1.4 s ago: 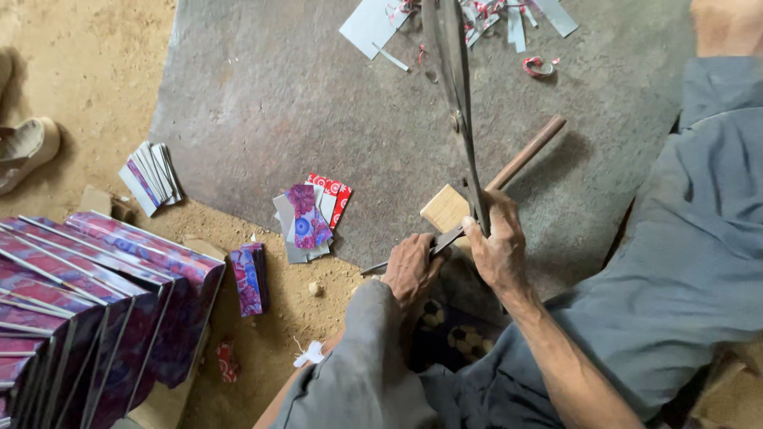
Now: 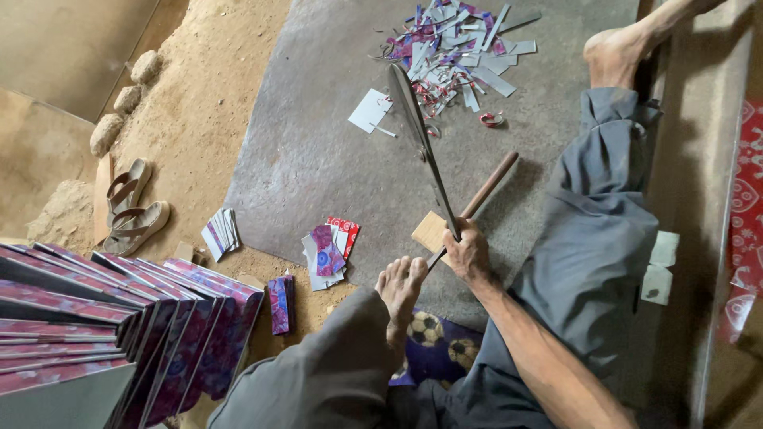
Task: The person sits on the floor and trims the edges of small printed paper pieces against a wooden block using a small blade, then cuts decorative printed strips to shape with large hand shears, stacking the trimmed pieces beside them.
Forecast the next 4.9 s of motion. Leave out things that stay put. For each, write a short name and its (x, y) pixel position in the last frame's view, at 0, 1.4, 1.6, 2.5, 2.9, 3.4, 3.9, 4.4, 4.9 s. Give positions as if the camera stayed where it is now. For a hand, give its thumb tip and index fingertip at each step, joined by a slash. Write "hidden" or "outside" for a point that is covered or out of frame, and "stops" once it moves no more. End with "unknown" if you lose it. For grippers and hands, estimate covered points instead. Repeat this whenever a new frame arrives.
large metal hand shears: (426, 155) (439, 151) (441, 150) (426, 150) stops
purple strip with blue circle print: (324, 250) (322, 242) (352, 237) (423, 251) (454, 257) (458, 261) (462, 263) (468, 274) (468, 270)
stack of purple printed strips: (281, 305) (281, 305) (281, 305) (281, 305) (276, 299) (282, 295) (291, 258) (300, 241) (288, 230)
pile of grey, red and purple pieces: (330, 253) (336, 237) (343, 231) (335, 232) stops
left hand: (421, 281)/(421, 269) (340, 255)/(306, 244) (356, 256)/(332, 237) (375, 260)/(379, 255) (291, 308)/(261, 302) (290, 306)/(270, 303) (301, 273)/(292, 274) (308, 248)/(295, 250) (292, 238)/(291, 243)
right hand: (444, 226)/(447, 219) (455, 228)/(460, 223) (456, 225)/(461, 221) (423, 255)/(426, 259) (450, 255)/(452, 255) (454, 259)/(456, 261) (457, 259)/(459, 258) (464, 272)/(467, 274) (467, 271)/(467, 270)

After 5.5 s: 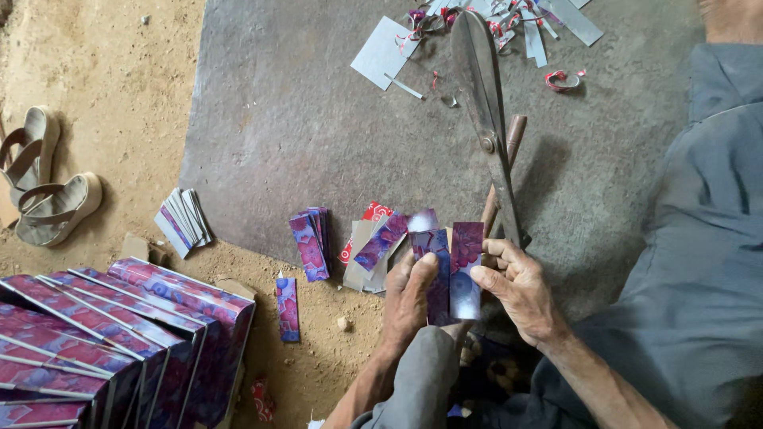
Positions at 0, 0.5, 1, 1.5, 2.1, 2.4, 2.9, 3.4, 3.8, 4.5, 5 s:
purple strip with blue circle print: (466, 271) (483, 274) (486, 280) (472, 285) (506, 276) (474, 282) (470, 309) (469, 302) (472, 308) (532, 294) (458, 81)
magenta floral strip: hidden (429, 251) (430, 259) (430, 264) (435, 210) stops
small bunch of purple strips: (432, 272) (456, 275) (457, 281) (452, 286) (477, 290) hidden hidden hidden hidden hidden hidden
left hand: (430, 255)/(445, 245) (435, 264)/(442, 251) (437, 272)/(446, 256) (435, 274)/(446, 266) (420, 235)/(424, 218) (456, 271)/(467, 264) (449, 269)/(454, 241) (453, 272)/(454, 237) (461, 282)/(461, 242) (486, 305)/(510, 292) (435, 99)/(445, 117)
right hand: (475, 270)/(469, 247) (490, 280)/(483, 268) (489, 287)/(485, 278) (472, 293)/(469, 282) (513, 283)/(500, 262) (477, 313)/(497, 260) (494, 376)/(480, 325) (482, 375)/(484, 323) (493, 373)/(486, 328) (587, 315)/(549, 283) (516, 304)/(518, 285)

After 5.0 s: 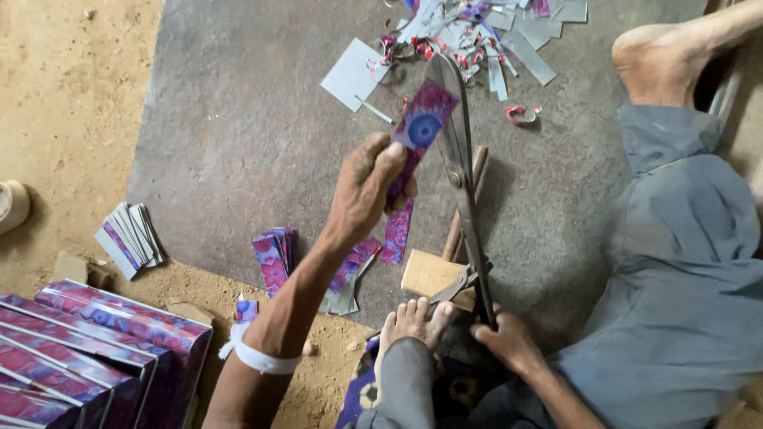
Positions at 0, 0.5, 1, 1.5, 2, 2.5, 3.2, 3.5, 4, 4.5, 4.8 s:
large metal hand shears: (459, 178) (446, 178) (414, 191) (428, 184) (432, 189) (462, 175) (463, 189) (465, 189) (471, 192) stops
purple strip with blue circle print: (420, 131) (371, 216) (371, 280) (432, 252) (440, 268) (360, 113) (429, 129) (433, 129) stops
left hand: (398, 147)/(407, 162) (361, 229)/(372, 236) (362, 296)/(374, 294) (424, 257)/(420, 250) (429, 277)/(423, 274) (339, 134)/(359, 136) (412, 144)/(425, 158) (417, 144)/(428, 163) stops
right hand: (470, 325)/(472, 306) (469, 315)/(472, 305) (463, 302)/(462, 293) (481, 299)/(479, 284) (482, 303)/(479, 292) (500, 290)/(495, 280) (525, 333)/(514, 302) (529, 342)/(516, 310) (528, 338)/(522, 299) (526, 330)/(516, 296) (521, 327)/(513, 297)

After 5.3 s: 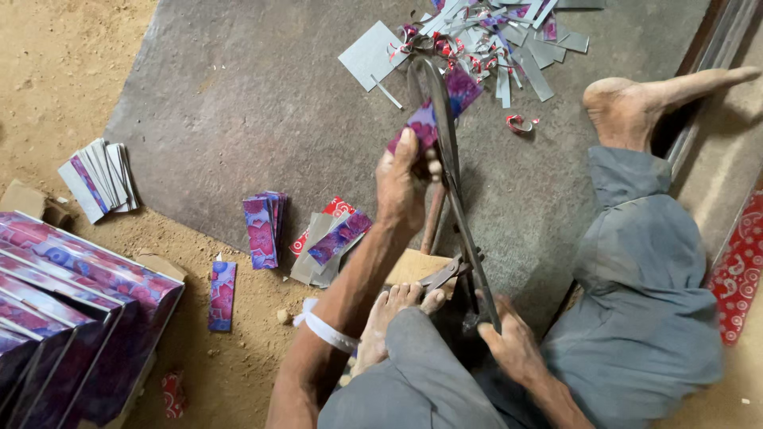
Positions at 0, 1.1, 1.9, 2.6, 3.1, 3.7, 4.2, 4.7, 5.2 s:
purple strip with blue circle print: (434, 113) (448, 129) (444, 129) (457, 187) hidden hidden (466, 230) (401, 53) (434, 125)
left hand: (407, 128)/(423, 134) (416, 113)/(424, 119) (419, 119)/(428, 120) (429, 206)/(424, 206) (433, 255)/(444, 234) (456, 272)/(452, 260) (449, 232)/(451, 243) (388, 61)/(400, 79) (416, 130)/(422, 148)
right hand: (485, 322)/(485, 294) (480, 324)/(479, 290) (476, 315)/(471, 287) (475, 263)/(473, 244) unknown

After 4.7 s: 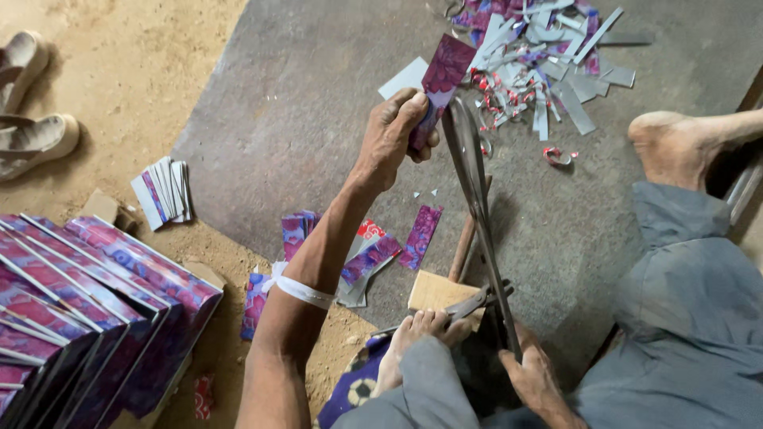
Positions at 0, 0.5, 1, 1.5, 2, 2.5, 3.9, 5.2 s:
purple strip with blue circle print: (436, 91) (465, 158) (467, 160) (469, 157) (469, 160) (463, 150) (477, 166) (497, 343)
left hand: (423, 98)/(434, 114) (448, 163)/(453, 180) (449, 164)/(454, 185) (451, 160)/(456, 181) (443, 172)/(453, 181) (433, 140)/(445, 155) (449, 146)/(453, 155) (447, 324)/(455, 328)
right hand: (504, 351)/(508, 321) (511, 372)/(508, 336) (512, 370)/(511, 331) (510, 360)/(506, 327) (506, 356)/(503, 329) (514, 378)/(512, 345) (505, 363)/(503, 328) (506, 370)/(519, 348)

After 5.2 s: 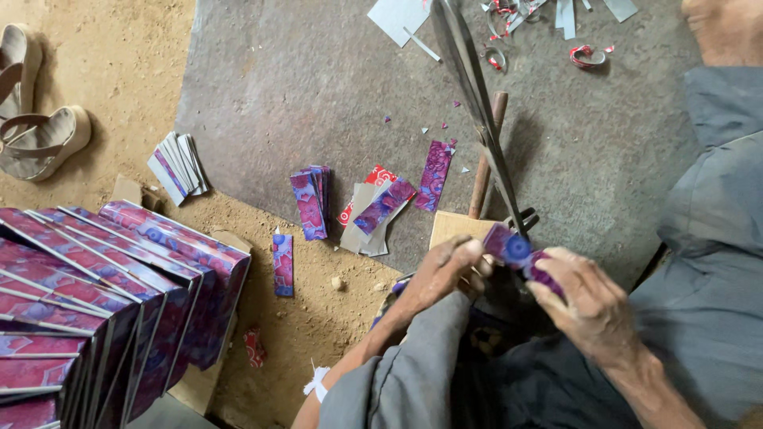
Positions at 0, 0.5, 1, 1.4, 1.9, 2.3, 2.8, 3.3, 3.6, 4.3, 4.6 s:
purple strip with blue circle print: (525, 259) (583, 188) (584, 190) (585, 191) (586, 191) (583, 191) (588, 189) stops
magenta floral strip: (435, 175) (435, 169) (435, 162) (432, 160) (437, 179) (445, 178) (436, 172) (495, 251) (486, 254) (471, 259) (478, 251)
small bunch of purple strips: hidden hidden hidden hidden hidden hidden hidden hidden hidden (356, 214) (462, 245)
left hand: (471, 246)/(481, 250) (437, 196)/(423, 169) (443, 179)/(421, 166) (444, 174)/(425, 150) (424, 151)/(420, 137) (445, 181)/(419, 166) (438, 176)/(420, 184) (344, 196)/(330, 193) (313, 200)/(289, 195) (360, 207)/(354, 202) (455, 241)/(465, 236)
right hand: (537, 285)/(549, 261) (568, 218)/(587, 199) (573, 215)/(591, 199) (577, 212)/(594, 198) (575, 211)/(590, 197) (566, 209)/(584, 194) (574, 216)/(586, 199) (505, 261)/(504, 256) (498, 263)/(499, 255) (482, 268)/(480, 258) (482, 259)/(483, 254)

